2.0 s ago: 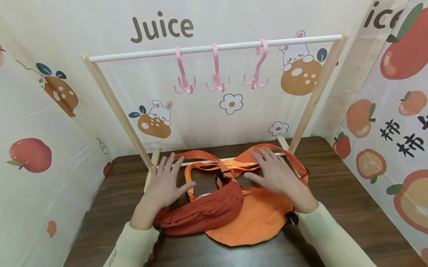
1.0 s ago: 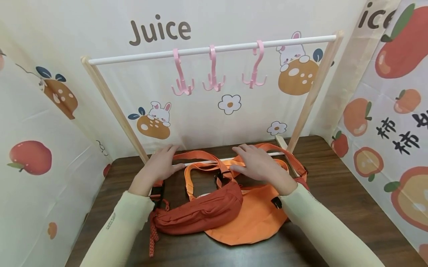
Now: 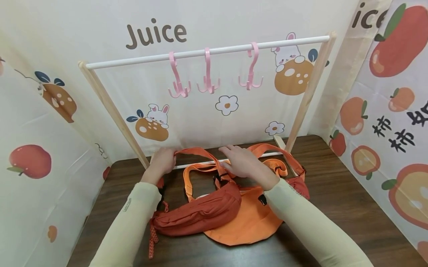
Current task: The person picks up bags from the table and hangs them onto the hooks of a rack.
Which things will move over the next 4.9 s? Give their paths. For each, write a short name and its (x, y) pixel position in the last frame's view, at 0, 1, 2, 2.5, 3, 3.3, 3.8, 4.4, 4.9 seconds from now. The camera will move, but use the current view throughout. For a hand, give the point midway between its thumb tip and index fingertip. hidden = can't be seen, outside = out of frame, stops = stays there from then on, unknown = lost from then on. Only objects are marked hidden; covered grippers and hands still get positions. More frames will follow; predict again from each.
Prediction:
rust-red waist bag: (199, 212) (200, 214) (193, 198) (181, 170) (184, 167) (188, 162) (190, 165) (190, 164) (187, 160)
left hand: (176, 156) (175, 141) (159, 126) (150, 94) (153, 78) (157, 79) (159, 86) (161, 109) (157, 126)
right hand: (220, 157) (199, 156) (199, 121) (192, 95) (193, 83) (194, 84) (194, 92) (204, 105) (209, 118)

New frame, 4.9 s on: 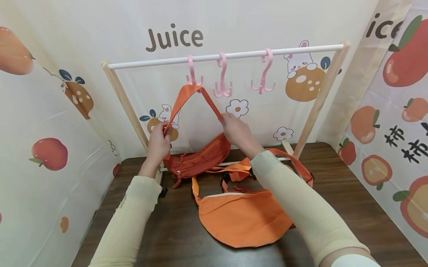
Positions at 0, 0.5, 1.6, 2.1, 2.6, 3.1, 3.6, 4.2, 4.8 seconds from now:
left hand: (170, 126) (168, 129) (210, 176) (214, 179) (212, 174) (222, 171) (224, 154) (196, 135) (200, 128)
right hand: (220, 120) (222, 123) (242, 169) (246, 170) (246, 164) (245, 156) (238, 147) (244, 147) (250, 129)

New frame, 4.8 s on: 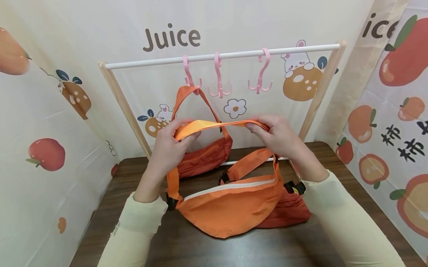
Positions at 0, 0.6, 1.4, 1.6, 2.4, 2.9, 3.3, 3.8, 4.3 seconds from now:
bright orange half-moon bag: (229, 208) (226, 169) (220, 160) (220, 161) (219, 161) (221, 164) (222, 166) (223, 167) (225, 168)
left hand: (197, 127) (194, 95) (201, 92) (202, 92) (198, 92) (193, 86) (196, 85) (196, 87) (200, 88)
right hand: (247, 128) (244, 81) (237, 68) (236, 68) (235, 71) (240, 76) (238, 87) (236, 93) (242, 90)

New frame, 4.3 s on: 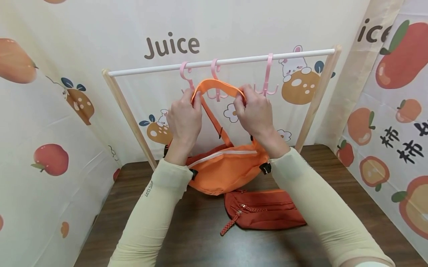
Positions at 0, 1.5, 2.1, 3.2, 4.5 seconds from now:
bright orange half-moon bag: (224, 170) (232, 167) (227, 167) (219, 168) (214, 165)
left hand: (199, 93) (208, 104) (198, 105) (195, 135) (226, 170)
right hand: (240, 94) (232, 82) (229, 89) (230, 114) (267, 147)

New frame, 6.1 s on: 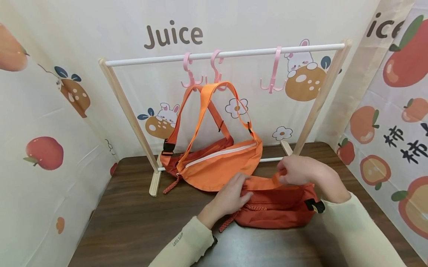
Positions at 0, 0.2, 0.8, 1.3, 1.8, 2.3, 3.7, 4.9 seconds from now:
rust-red waist bag with yellow tag: (274, 211) (275, 212) (282, 212) (273, 205) (261, 190) (262, 187) (276, 147) hidden
left hand: (253, 186) (251, 184) (256, 179) (257, 162) (244, 138) (239, 129) (243, 91) unknown

